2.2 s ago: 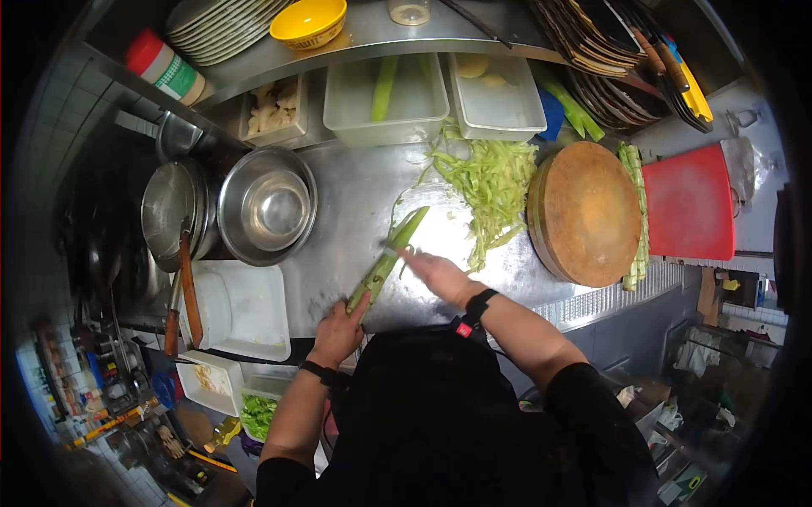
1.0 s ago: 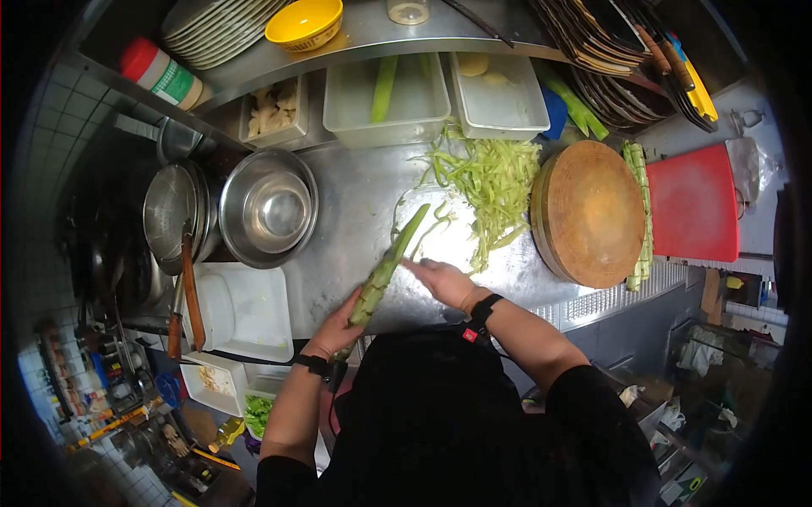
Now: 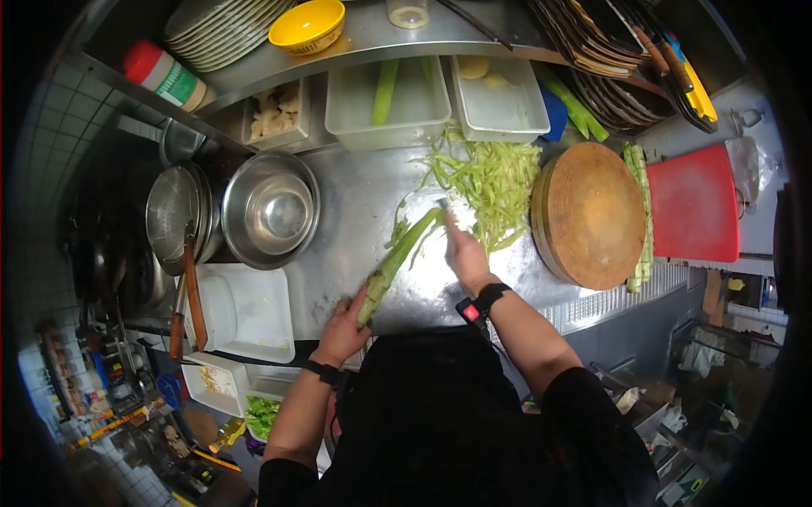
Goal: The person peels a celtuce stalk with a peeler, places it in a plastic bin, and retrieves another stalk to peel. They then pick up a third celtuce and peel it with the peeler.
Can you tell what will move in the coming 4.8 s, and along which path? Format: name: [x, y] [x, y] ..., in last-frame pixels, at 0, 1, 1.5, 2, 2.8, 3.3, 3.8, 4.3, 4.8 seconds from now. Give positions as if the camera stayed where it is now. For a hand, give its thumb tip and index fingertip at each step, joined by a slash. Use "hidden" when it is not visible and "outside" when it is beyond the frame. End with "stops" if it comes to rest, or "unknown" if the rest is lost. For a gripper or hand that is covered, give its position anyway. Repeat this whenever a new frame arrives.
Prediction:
long green celtuce stalk: [392, 264] [380, 274] [387, 284] [382, 282] [388, 278] [387, 283] stops
metal vegetable peeler: [447, 213] [382, 220] [390, 241] [377, 304] [382, 287] [434, 220] [441, 214] [425, 221] [443, 201]
left hand: [363, 331]/[361, 286] [356, 294]/[342, 267] [373, 337]/[384, 311] [366, 336]/[375, 310] [371, 341]/[377, 316] [371, 344]/[374, 308] [363, 342]/[371, 303] [359, 344]/[367, 300] [361, 349]/[367, 304]
right hand: [451, 241]/[446, 216] [398, 272]/[391, 245] [413, 278]/[397, 244] [414, 312]/[389, 293] [423, 281]/[407, 265] [449, 245]/[440, 219] [442, 250]/[435, 230] [436, 247]/[423, 225] [453, 226]/[445, 200]

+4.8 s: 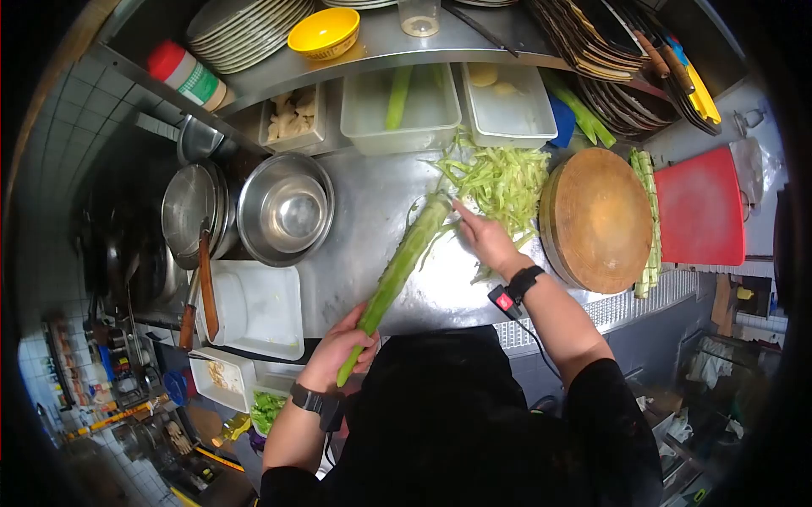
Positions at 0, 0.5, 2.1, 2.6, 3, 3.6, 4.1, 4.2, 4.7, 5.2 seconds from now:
metal vegetable peeler: [453, 203] [385, 303] [466, 223] [445, 235] [461, 213] [395, 287] [446, 240] [407, 269] [434, 230] [436, 229]
left hand: [369, 343]/[377, 301] [385, 328]/[388, 312] [377, 328]/[372, 297] [382, 324]/[395, 307] [383, 337]/[378, 296] [377, 341]/[376, 298] [373, 343]/[377, 307] [374, 342]/[378, 307] [375, 337]/[374, 298] [390, 342]/[397, 312]
right hand: [462, 227]/[455, 202] [422, 305]/[400, 284] [462, 252]/[455, 235] [452, 258]/[446, 231] [462, 244]/[454, 222] [435, 285]/[419, 266] [452, 265]/[448, 240] [433, 286]/[420, 265] [447, 255]/[442, 227] [446, 258]/[440, 230]

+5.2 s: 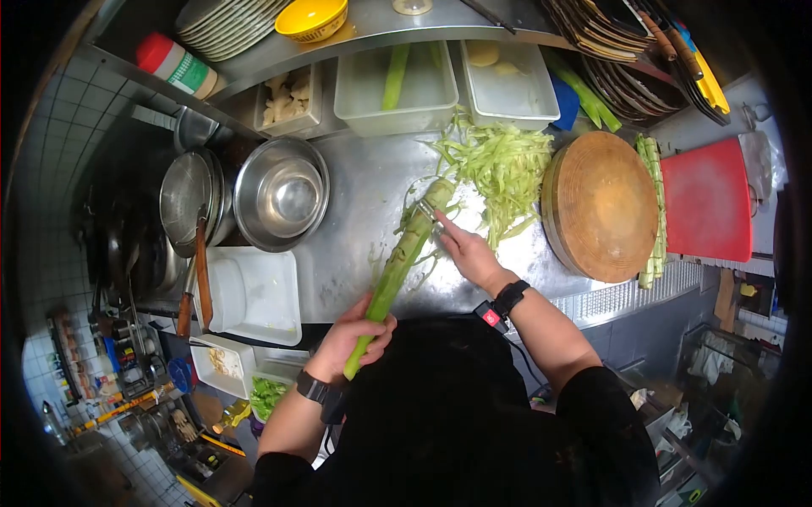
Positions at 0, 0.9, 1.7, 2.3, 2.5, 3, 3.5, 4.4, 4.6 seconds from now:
metal vegetable peeler: [433, 212] [445, 212] [461, 186] [469, 184] [457, 192] [494, 189] [495, 202] [403, 265] [459, 198]
left hand: [383, 329]/[390, 297] [370, 327]/[378, 297] [364, 324]/[373, 299] [362, 322]/[375, 300] [365, 323]/[374, 291] [380, 315]/[384, 303] [381, 318]/[382, 298] [381, 320]/[387, 289] [377, 319]/[382, 289]
right hand: [442, 242]/[437, 213] [454, 239]/[444, 218] [465, 208]/[462, 186] [470, 200]/[468, 177] [468, 200]/[467, 188] [482, 197]/[486, 179] [491, 213]/[492, 195] [435, 285]/[415, 263] [456, 236]/[450, 219]

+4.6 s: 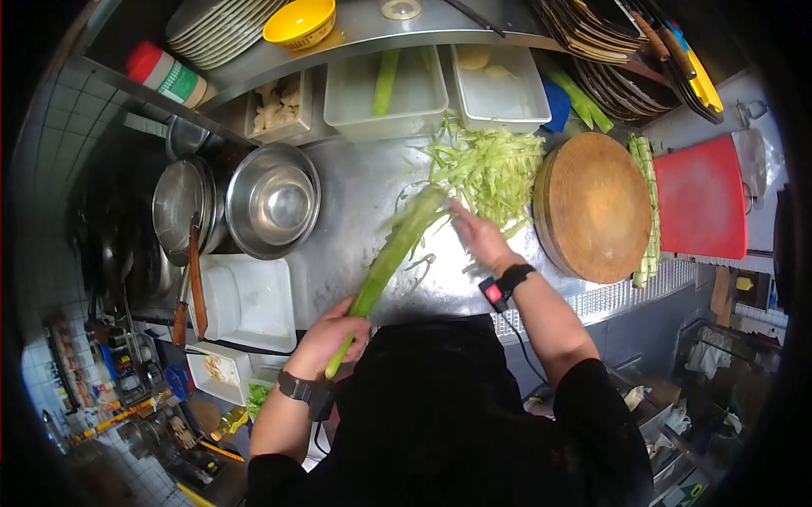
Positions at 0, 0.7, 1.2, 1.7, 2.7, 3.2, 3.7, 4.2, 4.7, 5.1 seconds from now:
metal vegetable peeler: [450, 203] [467, 193] [393, 255] [457, 202] [414, 243] [393, 266] [422, 235] [447, 197] [429, 232] [442, 203]
right hand: [448, 240]/[441, 224] [462, 221]/[457, 201] [417, 275]/[405, 245] [462, 223]/[460, 197] [427, 268]/[413, 241] [423, 279]/[404, 254] [432, 263]/[418, 248] [457, 217]/[451, 194] [444, 254]/[434, 228] [442, 237]/[434, 214]

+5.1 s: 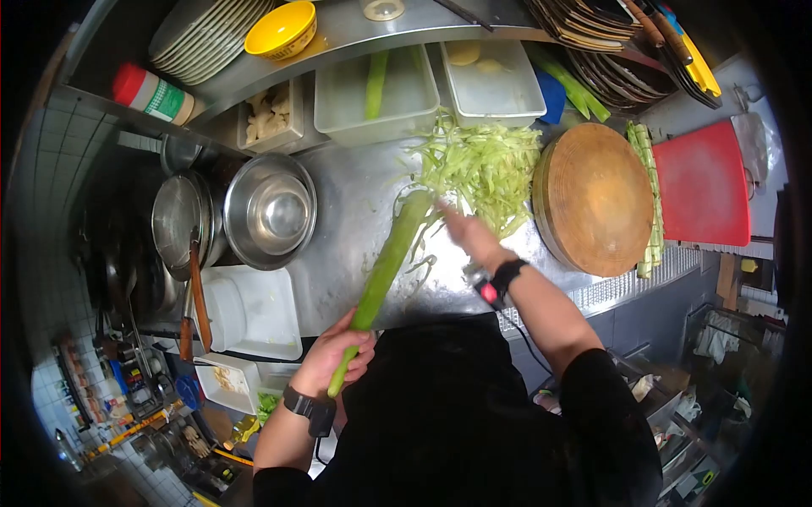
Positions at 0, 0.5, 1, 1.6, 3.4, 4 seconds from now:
metal vegetable peeler: [439, 204] [430, 227] [437, 210] [454, 209] stops
left hand: [367, 338]/[372, 309] [372, 342]/[375, 310] [382, 343]/[392, 306] [377, 348]/[386, 306] [374, 352]/[383, 309] [382, 342]/[382, 302]
right hand: [442, 238]/[432, 216] [445, 235]/[436, 215] [447, 239]/[438, 211] [471, 229]/[460, 208] [461, 229]/[455, 207] [462, 227]/[456, 200]

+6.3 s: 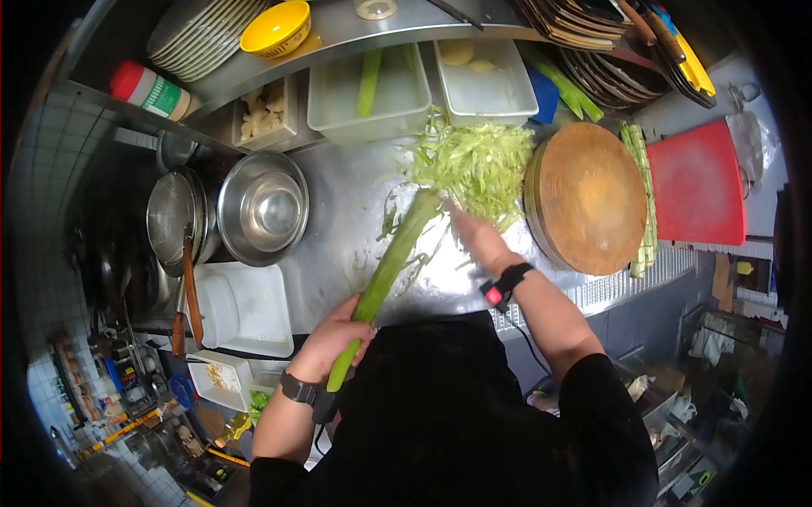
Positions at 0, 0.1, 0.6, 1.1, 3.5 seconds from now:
metal vegetable peeler: [452, 207] [461, 195] [470, 191] [463, 197] [447, 201]
right hand: [456, 239]/[447, 217] [465, 222]/[459, 197] [469, 222]/[464, 206] [465, 231]/[459, 210] [455, 231]/[449, 216]

